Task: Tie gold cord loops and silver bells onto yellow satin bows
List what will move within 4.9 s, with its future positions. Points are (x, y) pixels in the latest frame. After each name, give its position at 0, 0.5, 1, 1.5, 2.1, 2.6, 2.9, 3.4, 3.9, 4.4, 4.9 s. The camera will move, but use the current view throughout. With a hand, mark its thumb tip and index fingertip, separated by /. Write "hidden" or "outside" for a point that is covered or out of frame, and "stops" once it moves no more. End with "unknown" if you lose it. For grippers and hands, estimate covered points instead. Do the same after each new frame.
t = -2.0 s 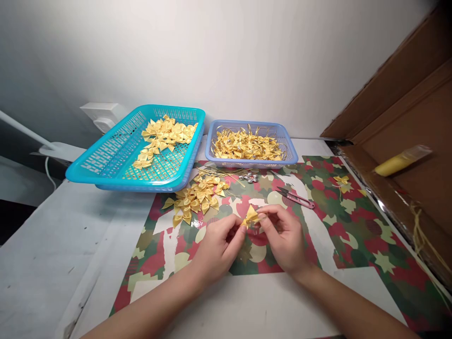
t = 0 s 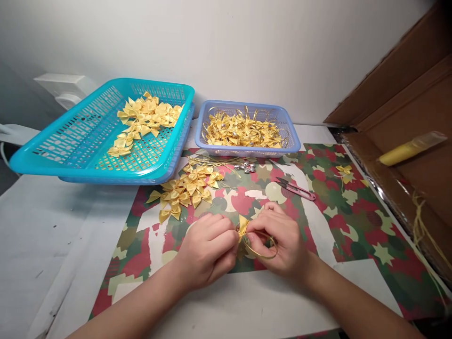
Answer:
yellow satin bow with gold cord loop and silver bell: (242, 230) (243, 231) (243, 225) (243, 239) (236, 222) (241, 227) (241, 227) (244, 232) (244, 232) (240, 228) (242, 228)
left hand: (230, 241)/(233, 254) (230, 241)/(236, 254) (230, 227)/(230, 238) (239, 232)/(241, 222) (235, 226)/(230, 227) (231, 235)/(235, 238) (234, 234)/(236, 238) (237, 235)/(237, 244) (236, 235)/(236, 243) (240, 239)/(238, 234) (237, 233)/(237, 234)
right hand: (254, 231)/(251, 242) (252, 235)/(250, 242) (253, 229)/(254, 244) (256, 236)/(255, 247) (251, 234)/(262, 240) (248, 233)/(245, 236) (250, 231)/(247, 238) (255, 235)/(262, 256) (256, 237)/(263, 257) (254, 241)/(251, 243) (256, 235)/(250, 242)

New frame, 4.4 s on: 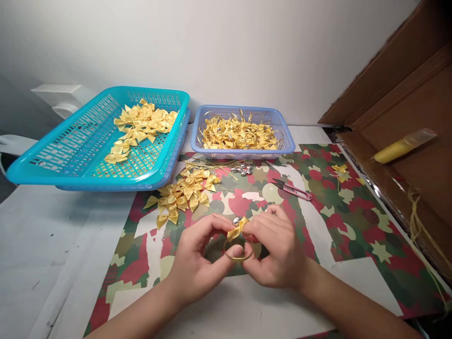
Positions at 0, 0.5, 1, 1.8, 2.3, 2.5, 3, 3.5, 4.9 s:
left hand: (236, 242)/(235, 237) (233, 236)/(233, 237) (233, 233)/(228, 236) (231, 242)/(233, 243) (234, 242)/(230, 246) (235, 243)/(229, 248) (232, 238)/(227, 241) (233, 239)/(228, 246) (222, 238)/(215, 264)
right hand: (251, 243)/(248, 245) (251, 237)/(246, 245) (248, 233)/(246, 242) (246, 235)/(243, 242) (252, 238)/(258, 253) (252, 242)/(259, 254) (240, 244)/(241, 246) (249, 240)/(257, 253) (253, 228)/(262, 246)

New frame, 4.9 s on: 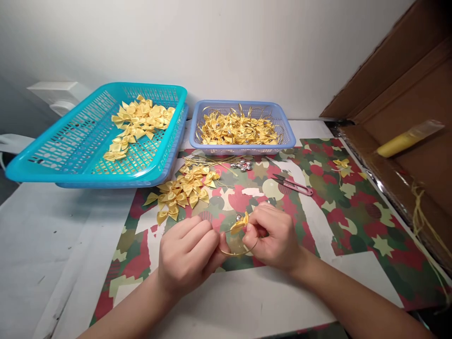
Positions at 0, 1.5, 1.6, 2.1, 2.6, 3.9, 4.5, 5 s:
yellow satin bow with gold cord loop and silver bell: (241, 224) (235, 230) (232, 227) (234, 225) (229, 219) (228, 221) (229, 220) (244, 228)
pink thread snips: (294, 186) (294, 186) (294, 186) (290, 179) (251, 223) (250, 222) (271, 197) (278, 189)
left hand: (221, 233)/(214, 258) (229, 233)/(219, 254) (226, 228)/(213, 247) (230, 223)/(223, 225) (232, 220)/(218, 226) (231, 222)/(212, 232) (227, 221)/(215, 226) (230, 237)/(238, 242)
right hand: (252, 223)/(261, 241) (245, 231)/(249, 235) (257, 212)/(259, 206) (288, 182)/(293, 185) (255, 226)/(252, 229) (252, 224)/(252, 225) (273, 201)/(275, 206) (248, 228)/(259, 233)

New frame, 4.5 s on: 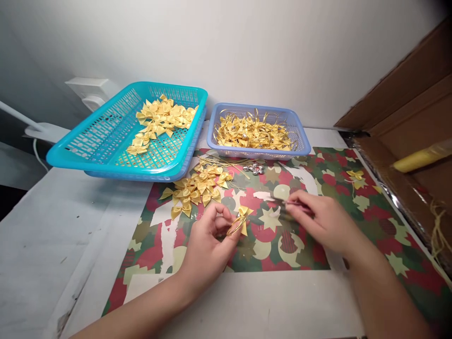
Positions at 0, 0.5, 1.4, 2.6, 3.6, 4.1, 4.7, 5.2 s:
yellow satin bow with gold cord loop and silver bell: (242, 220) (257, 230) (256, 235) (251, 235) (254, 235) (253, 232) (251, 229) (244, 219)
pink thread snips: (284, 202) (293, 195) (293, 195) (293, 195) (293, 195) (293, 195) (289, 193) (294, 193)
left hand: (241, 222)/(229, 225) (243, 237)/(252, 243) (244, 237)/(247, 243) (252, 232)/(246, 222) (248, 229)/(247, 233) (249, 239)/(247, 237) (247, 235)/(244, 236) (242, 228)/(242, 232)
right hand: (286, 206)/(287, 212) (262, 230)/(271, 236) (266, 233)/(264, 237) (267, 236)/(267, 237) (270, 234)/(264, 246) (267, 238)/(265, 234) (287, 193)/(295, 187) (296, 199)/(310, 211)

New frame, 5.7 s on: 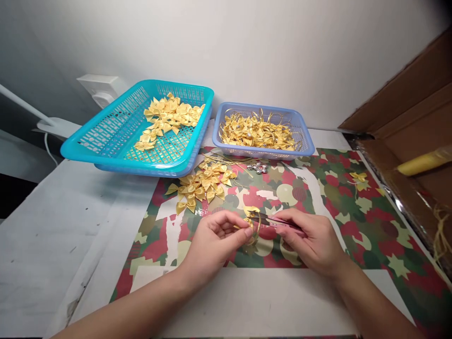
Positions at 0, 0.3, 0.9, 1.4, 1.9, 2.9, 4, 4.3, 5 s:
yellow satin bow with gold cord loop and silver bell: (250, 220) (249, 222) (251, 226) (249, 216) (249, 216) (251, 222) (253, 221) (260, 231) (262, 242)
pink thread snips: (274, 222) (276, 227) (274, 229) (280, 224) (288, 226) (274, 226) (296, 195) stops
left hand: (255, 232)/(247, 233) (254, 234)/(246, 235) (253, 237)/(248, 240) (252, 231)/(243, 233) (250, 226)/(240, 226) (252, 230)/(239, 234) (243, 228)/(246, 232) (255, 244)/(259, 239) (270, 253)/(255, 230)
right hand: (276, 225)/(275, 228) (278, 230)/(274, 230) (277, 230)/(270, 233) (284, 225)/(277, 229) (292, 228)/(287, 228) (275, 227)/(272, 231) (270, 230)/(280, 207) (265, 237)/(270, 234) (265, 235)/(267, 243)

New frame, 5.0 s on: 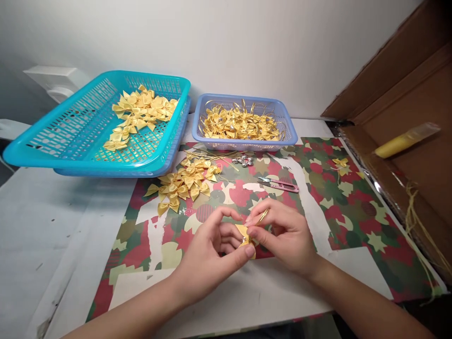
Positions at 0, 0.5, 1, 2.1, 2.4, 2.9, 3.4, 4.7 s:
yellow satin bow with gold cord loop and silver bell: (246, 235) (245, 233) (240, 223) (239, 227) (241, 225) (248, 229) (243, 231) (244, 221)
left hand: (254, 246)/(240, 224) (256, 242)/(244, 230) (247, 227)/(232, 219) (239, 234)/(239, 237) (245, 230)/(233, 228) (244, 231)/(237, 233) (240, 239)/(235, 236) (235, 230)/(237, 233)
right hand: (248, 229)/(251, 236) (252, 220)/(264, 224) (254, 232)/(252, 233) (247, 226)/(247, 232) (252, 226)/(249, 235) (268, 205)/(258, 207) (250, 231)/(257, 244) (242, 238)/(250, 244)

